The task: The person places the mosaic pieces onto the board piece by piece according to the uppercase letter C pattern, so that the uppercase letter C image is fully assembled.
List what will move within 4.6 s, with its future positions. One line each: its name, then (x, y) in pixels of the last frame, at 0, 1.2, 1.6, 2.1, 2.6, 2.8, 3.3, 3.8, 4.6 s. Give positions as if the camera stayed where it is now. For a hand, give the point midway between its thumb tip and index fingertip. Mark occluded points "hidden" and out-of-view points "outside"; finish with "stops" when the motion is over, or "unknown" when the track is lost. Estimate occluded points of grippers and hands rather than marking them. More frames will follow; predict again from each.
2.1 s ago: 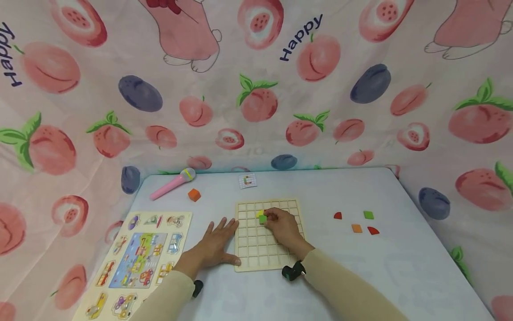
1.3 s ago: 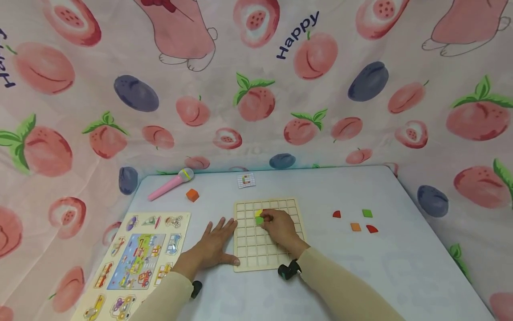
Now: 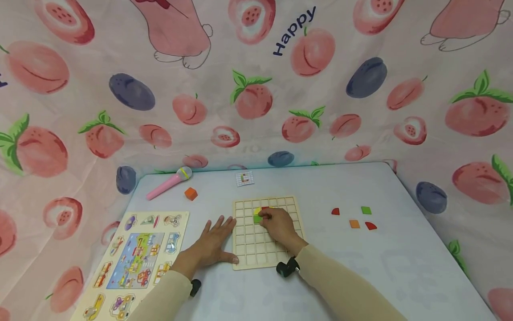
green square tile: (366, 210) (366, 210) (366, 210) (366, 210) (366, 210) (358, 207) (329, 200) (328, 201) (323, 192)
right hand: (260, 219) (277, 207) (315, 198) (363, 199) (370, 207) (360, 204) (331, 198) (330, 201) (327, 192)

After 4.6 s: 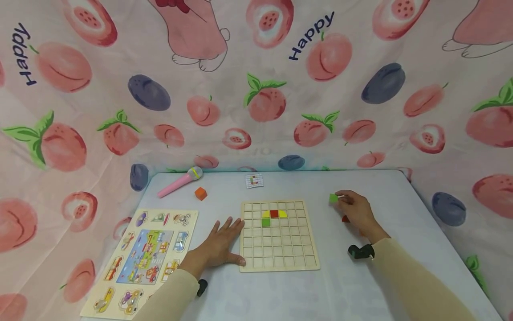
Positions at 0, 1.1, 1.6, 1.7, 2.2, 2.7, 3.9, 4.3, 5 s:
green square tile: (333, 198) (293, 209) (274, 220) (272, 222) (268, 229) stops
right hand: (338, 198) (298, 210) (276, 220) (275, 222) (271, 229) (270, 231) (280, 219) (298, 213) (342, 210)

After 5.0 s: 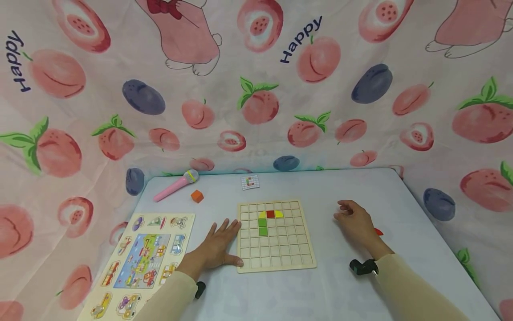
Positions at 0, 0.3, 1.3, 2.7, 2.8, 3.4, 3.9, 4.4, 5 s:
red quarter-circle tile: (341, 216) (340, 216) (326, 218) (321, 215) (321, 214) (320, 216) (312, 210) (279, 224) (270, 234)
right hand: (337, 209) (340, 212) (327, 217) (320, 215) (321, 215) (323, 216) (314, 211) (283, 225) (272, 235)

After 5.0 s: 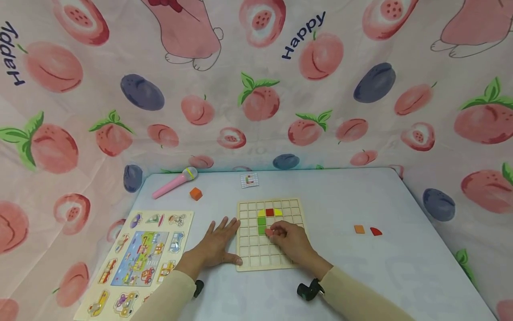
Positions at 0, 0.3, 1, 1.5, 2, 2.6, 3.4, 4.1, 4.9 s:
orange square tile: (359, 229) (359, 229) (359, 229) (359, 229) (359, 229) (359, 229) (359, 228) (359, 228) (340, 213)
right hand: (271, 234) (266, 237) (267, 239) (267, 239) (268, 237) (297, 218) (355, 218) (360, 228) (341, 211)

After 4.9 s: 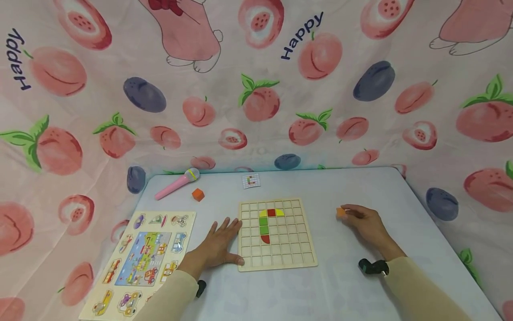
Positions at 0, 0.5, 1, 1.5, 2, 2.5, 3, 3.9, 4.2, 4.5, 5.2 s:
orange square tile: (341, 213) (323, 212) (298, 218) (281, 229) (275, 238) stops
right hand: (343, 211) (325, 211) (301, 217) (283, 227) (277, 238) (277, 239) (276, 238) (289, 224) (312, 216) (344, 216) (375, 231)

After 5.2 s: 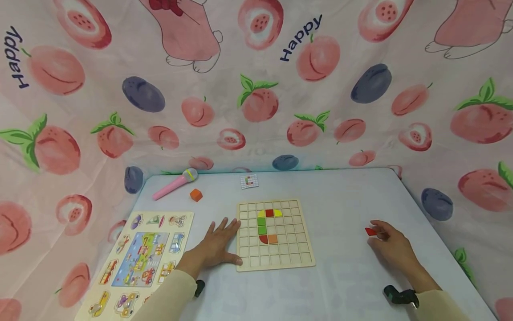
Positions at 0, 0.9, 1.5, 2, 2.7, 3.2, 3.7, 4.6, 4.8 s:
red quarter-circle tile: (371, 232) (347, 234) (345, 233) (345, 232) (342, 231) (343, 230) (344, 229) (336, 216) (320, 214)
right hand: (372, 231) (351, 235) (346, 233) (346, 233) (345, 231) (342, 231) (346, 230) (337, 217) (322, 215)

